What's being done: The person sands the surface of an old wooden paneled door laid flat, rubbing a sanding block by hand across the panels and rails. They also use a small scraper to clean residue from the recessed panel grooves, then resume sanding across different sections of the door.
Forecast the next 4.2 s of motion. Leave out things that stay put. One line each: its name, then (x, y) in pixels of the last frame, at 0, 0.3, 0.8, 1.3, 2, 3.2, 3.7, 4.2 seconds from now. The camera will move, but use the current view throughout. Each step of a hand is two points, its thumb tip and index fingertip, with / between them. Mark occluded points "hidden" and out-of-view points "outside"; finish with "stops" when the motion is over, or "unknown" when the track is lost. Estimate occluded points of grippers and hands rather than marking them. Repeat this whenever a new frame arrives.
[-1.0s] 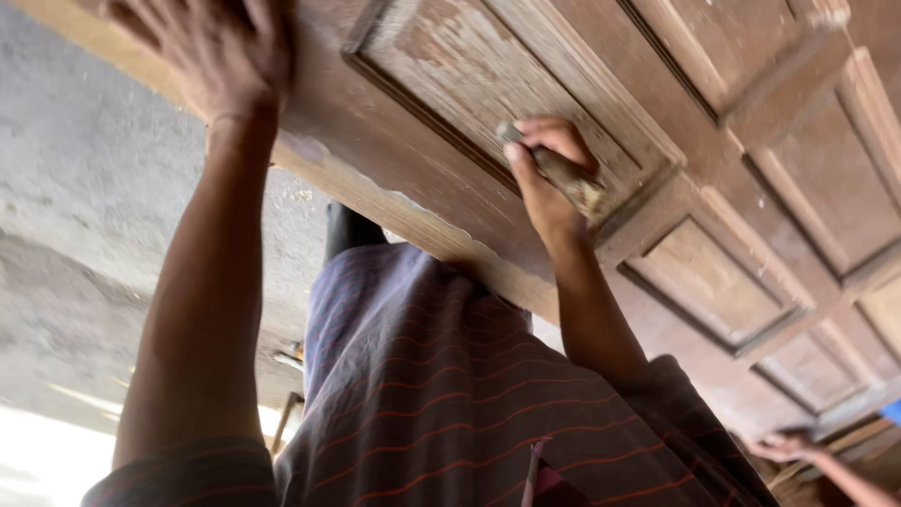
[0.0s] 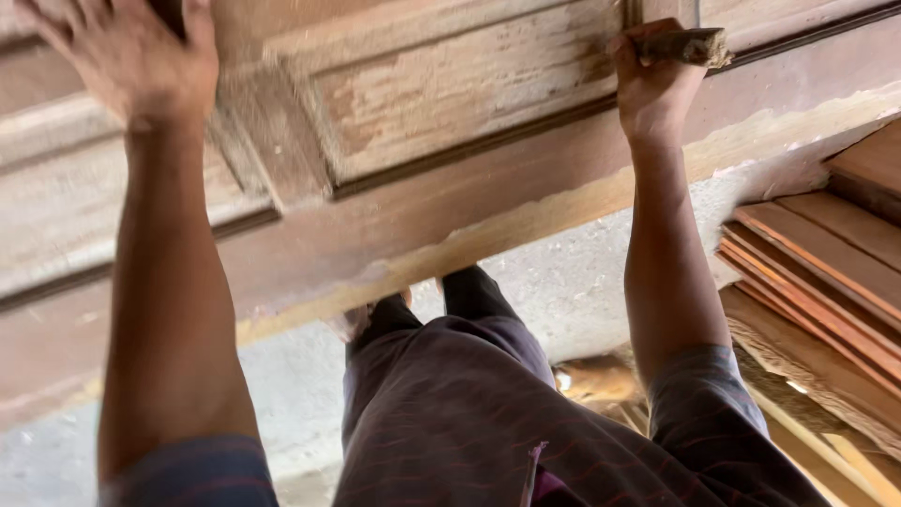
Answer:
small wooden-handled scraper brush: (679, 46) (578, 76) (650, 46) (616, 63) (662, 22) (661, 2) (643, 4) (594, 25)
left hand: outside outside outside (226, 0)/outside (231, 4)/outside (235, 10)/outside outside outside
right hand: (615, 44)/(626, 47) (576, 57)/(573, 63) (600, 51)/(597, 55) (602, 46)/(595, 49) (611, 23)/(604, 27) outside outside outside/(548, 18)

